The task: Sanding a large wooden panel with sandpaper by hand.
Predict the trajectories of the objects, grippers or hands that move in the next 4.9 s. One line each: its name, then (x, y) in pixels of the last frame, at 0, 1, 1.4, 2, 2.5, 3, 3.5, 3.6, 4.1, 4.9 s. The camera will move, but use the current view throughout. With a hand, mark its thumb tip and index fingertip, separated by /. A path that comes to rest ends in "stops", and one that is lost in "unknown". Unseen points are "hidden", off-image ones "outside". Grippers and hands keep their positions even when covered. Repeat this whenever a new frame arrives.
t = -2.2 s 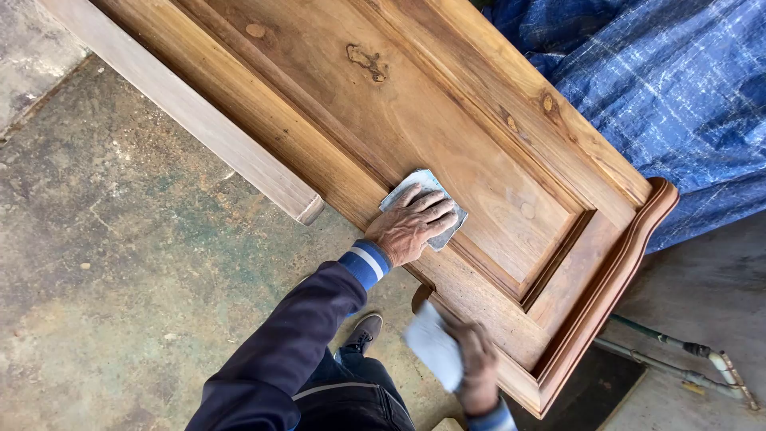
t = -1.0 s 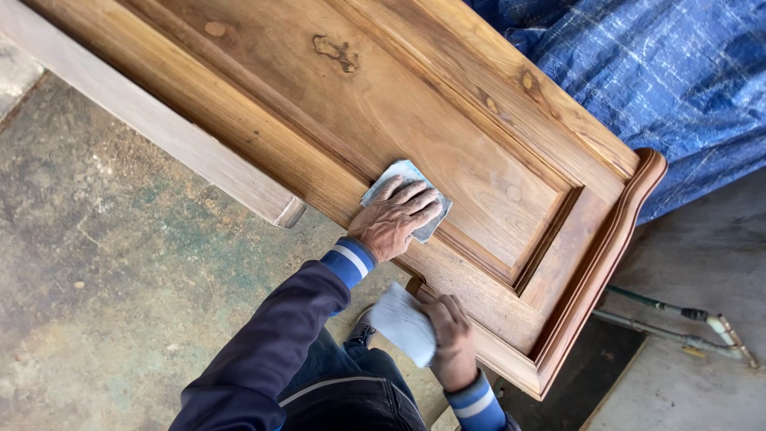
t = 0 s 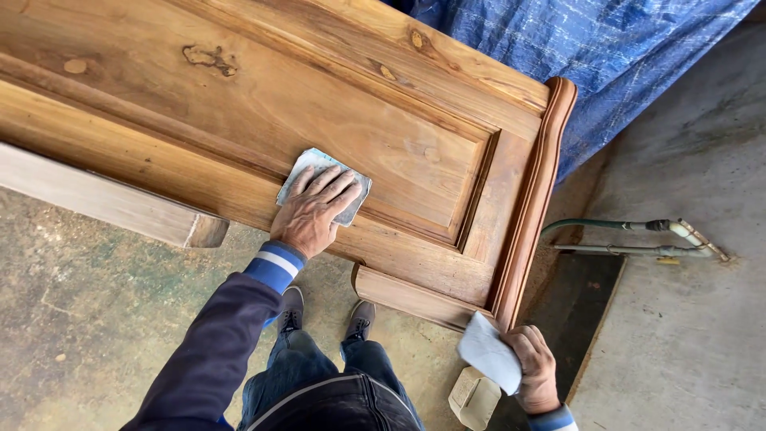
pale blue sandpaper sheet: (490, 353) (464, 349) (380, 320) (343, 310) (435, 342) (438, 338) (336, 312) (388, 327) (379, 313) (398, 320)
right hand: (494, 356)/(502, 337) (468, 348)/(475, 329) (403, 312)/(385, 296) (370, 299)/(353, 285) (436, 344)/(438, 313) (447, 337)/(445, 319) (367, 301)/(353, 293) (419, 317)/(395, 300) (398, 308)/(399, 295) (405, 315)/(398, 290)

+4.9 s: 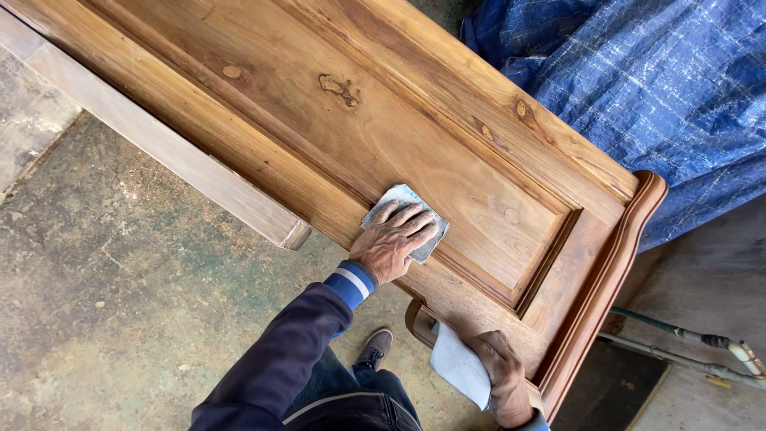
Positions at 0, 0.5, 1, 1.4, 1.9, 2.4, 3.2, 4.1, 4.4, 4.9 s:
pale blue sandpaper sheet: (461, 365) (463, 371) (467, 361) (464, 366) (467, 369) (476, 374) (501, 395) (511, 392) (428, 340) (419, 343)
right hand: (468, 361)/(467, 335) (464, 370)/(462, 341) (465, 358)/(467, 330) (469, 344)/(467, 336) (468, 358)/(474, 340) (479, 363)/(486, 349) (494, 386)/(505, 365) (529, 405)/(546, 390) (426, 363)/(454, 334) (421, 362)/(440, 332)

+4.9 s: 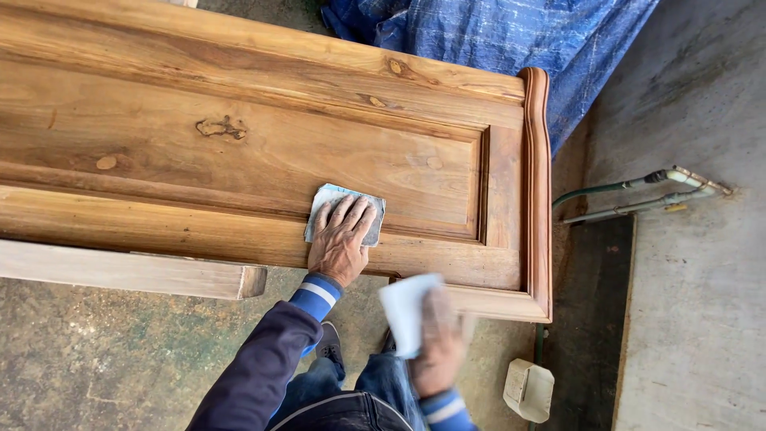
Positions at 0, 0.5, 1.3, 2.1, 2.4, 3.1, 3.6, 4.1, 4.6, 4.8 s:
pale blue sandpaper sheet: (409, 312) (424, 315) (482, 311) (416, 310) (397, 308) (488, 323) (497, 315) (606, 328) (453, 289) (462, 292)
right hand: (419, 328)/(423, 293) (441, 334)/(441, 298) (471, 322)/(480, 293) (420, 319)/(405, 290) (403, 322)/(386, 292) (482, 334)/(478, 305) (513, 318)/(510, 295) (587, 330)/(594, 317) (466, 309)/(477, 282) (458, 300)/(477, 285)

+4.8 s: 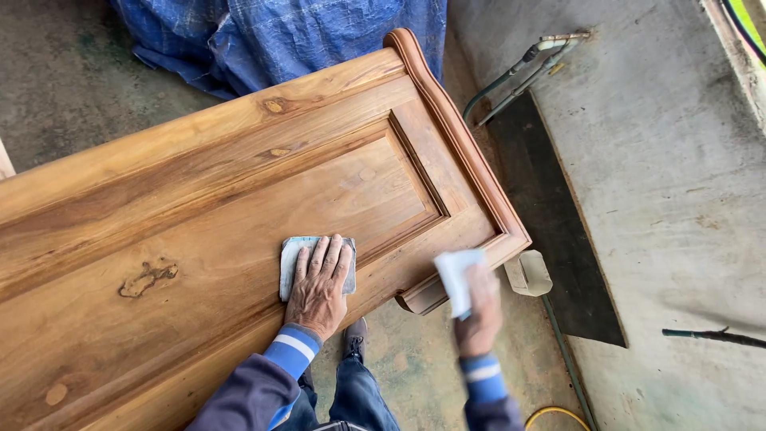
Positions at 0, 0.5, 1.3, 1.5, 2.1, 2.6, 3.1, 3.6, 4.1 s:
pale blue sandpaper sheet: (460, 280) (517, 283) (449, 326) (454, 324) (434, 343) (435, 342) (436, 339) (426, 343) (512, 304)
right hand: (459, 287)/(470, 270) (512, 290)/(515, 277) (450, 306)/(430, 291) (443, 310)/(428, 296) (426, 319)/(410, 316) (428, 321)/(418, 309) (434, 312)/(416, 308) (419, 322)/(408, 307) (500, 288)/(495, 276)

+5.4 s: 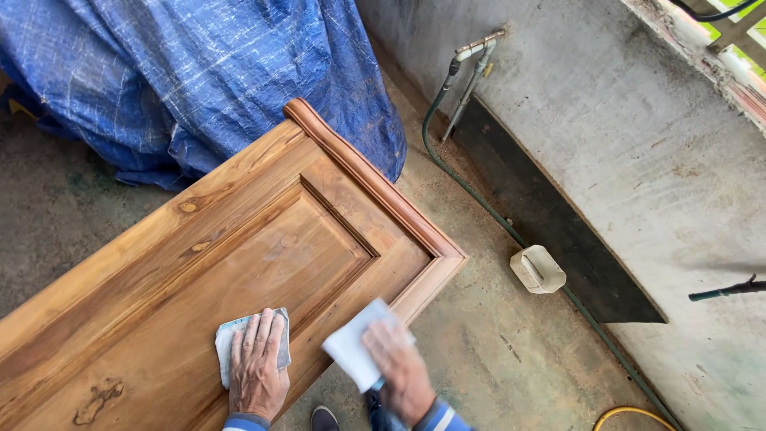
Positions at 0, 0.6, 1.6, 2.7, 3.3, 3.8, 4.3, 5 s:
worn gray folded sandpaper: (253, 345) (253, 344) (236, 345) (396, 318) (401, 315) (401, 311) stops
pale blue sandpaper sheet: (364, 344) (350, 359) (481, 273) (450, 348) (429, 359) (409, 387) (413, 376) (500, 272)
left hand: (277, 355)/(277, 316) (279, 354)/(278, 315) (264, 354)/(261, 322) (407, 342)/(429, 305) (420, 336)/(431, 302) (417, 331)/(431, 297) stops
right hand: (382, 362)/(365, 335) (375, 362)/(367, 335) (472, 283)/(454, 283) (436, 358)/(456, 334) (421, 362)/(423, 348) (409, 387)/(422, 366) (406, 381)/(412, 364) (486, 277)/(483, 271)

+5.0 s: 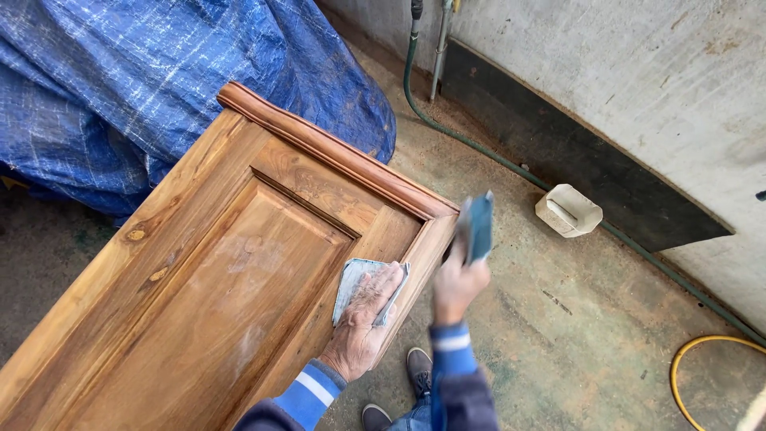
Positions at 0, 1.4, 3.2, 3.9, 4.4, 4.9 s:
worn gray folded sandpaper: (369, 292) (360, 292) outside (417, 419) outside (401, 397)
pale blue sandpaper sheet: (476, 229) (409, 332) outside outside outside (489, 365)
right hand: (463, 238)/(459, 233) (398, 334)/(404, 316) outside outside outside (476, 364)/(471, 345)

